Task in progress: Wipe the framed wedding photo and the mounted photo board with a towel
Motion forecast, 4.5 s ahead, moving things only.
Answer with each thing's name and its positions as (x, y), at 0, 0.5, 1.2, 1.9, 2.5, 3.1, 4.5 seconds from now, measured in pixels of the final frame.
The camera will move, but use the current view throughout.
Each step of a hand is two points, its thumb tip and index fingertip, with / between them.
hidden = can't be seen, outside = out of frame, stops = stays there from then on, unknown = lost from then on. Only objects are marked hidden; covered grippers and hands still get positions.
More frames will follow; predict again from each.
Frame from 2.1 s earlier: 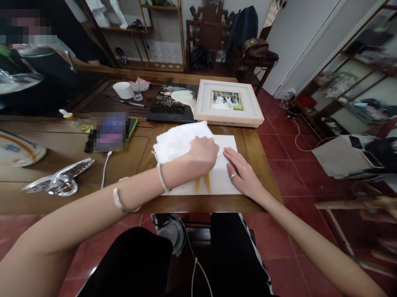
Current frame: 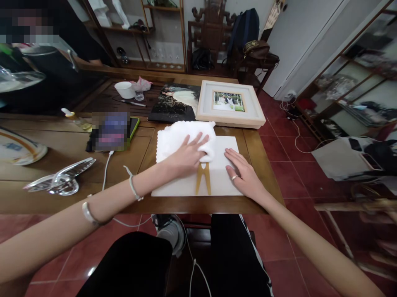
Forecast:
white towel: (185, 144) (183, 182) (155, 200) (162, 179) (169, 143) (176, 140) (194, 147)
left hand: (195, 160)/(204, 157) (195, 208)/(204, 203) (164, 225)/(177, 224) (165, 197)/(174, 196) (183, 144)/(188, 146) (188, 144)/(191, 147) (214, 164)/(218, 160)

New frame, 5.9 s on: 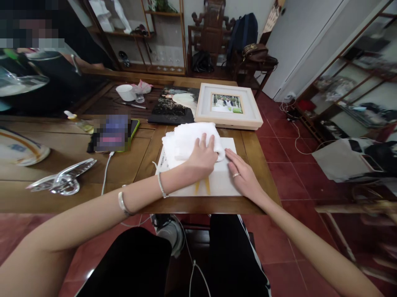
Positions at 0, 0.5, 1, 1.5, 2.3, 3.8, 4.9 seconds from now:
white towel: (194, 144) (202, 201) (194, 143) (193, 193) (188, 205) (167, 152) (154, 204)
left hand: (209, 158)/(212, 155) (230, 223)/(231, 208) (213, 155)/(215, 151) (219, 218)/(221, 204) (214, 232)/(215, 219) (174, 172)/(183, 173) (165, 234)/(174, 225)

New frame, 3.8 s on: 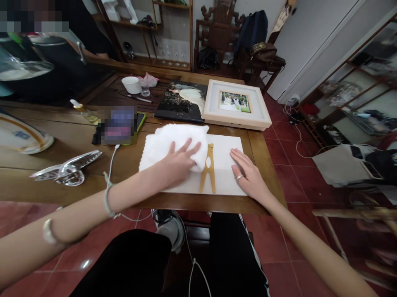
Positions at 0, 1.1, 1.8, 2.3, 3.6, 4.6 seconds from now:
white towel: (175, 148) (161, 200) (198, 135) (157, 138) (219, 138) (200, 188)
left hand: (181, 169)/(189, 170) (171, 230)/(180, 221) (212, 146)/(212, 151) (170, 136)/(173, 140) (241, 148)/(240, 149) (227, 214)/(230, 200)

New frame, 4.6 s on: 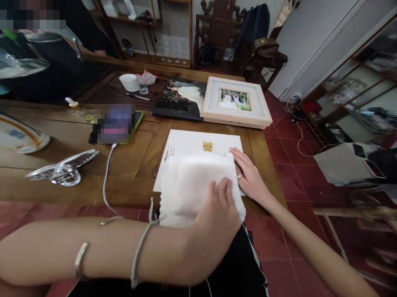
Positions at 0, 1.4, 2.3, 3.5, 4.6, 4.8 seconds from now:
white towel: (198, 188) (215, 170) (198, 182) (195, 202) (174, 148) (175, 134)
left hand: (225, 215)/(229, 200) (240, 198)/(243, 186) (216, 211)/(223, 200) (204, 240)/(207, 232) (180, 170)/(191, 169) (186, 152)/(190, 152)
right hand: (234, 165)/(227, 151) (253, 158)/(244, 143) (234, 166)/(227, 151) stops

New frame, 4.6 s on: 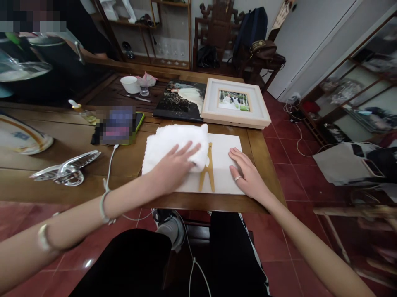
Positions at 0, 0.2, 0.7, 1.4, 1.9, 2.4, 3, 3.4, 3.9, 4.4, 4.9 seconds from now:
white towel: (176, 148) (175, 135) (176, 170) (167, 168) (192, 136) (176, 136) (187, 139) (194, 141) (196, 186) (197, 146) (196, 174)
left hand: (181, 170)/(192, 169) (186, 152)/(191, 153) (180, 194)/(191, 194) (175, 193)/(184, 192) (200, 145)/(206, 150) (186, 138)/(188, 144) unknown

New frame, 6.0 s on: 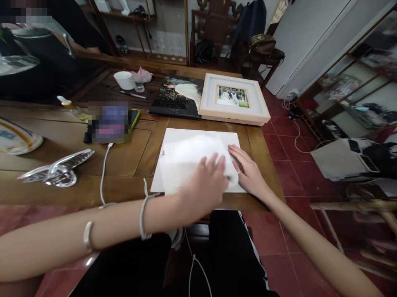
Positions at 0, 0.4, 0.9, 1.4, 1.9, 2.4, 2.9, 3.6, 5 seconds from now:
white towel: (195, 167) (192, 155) (192, 168) (181, 176) (173, 148) (156, 196) (169, 139) (164, 150) (193, 134)
left hand: (219, 183)/(222, 177) (213, 175)/(216, 171) (211, 192)/(216, 188) (201, 199)/(204, 193) (184, 166)/(191, 164) (178, 217)/(183, 213) (175, 158)/(183, 160) (169, 171)/(182, 172) (206, 145)/(207, 150)

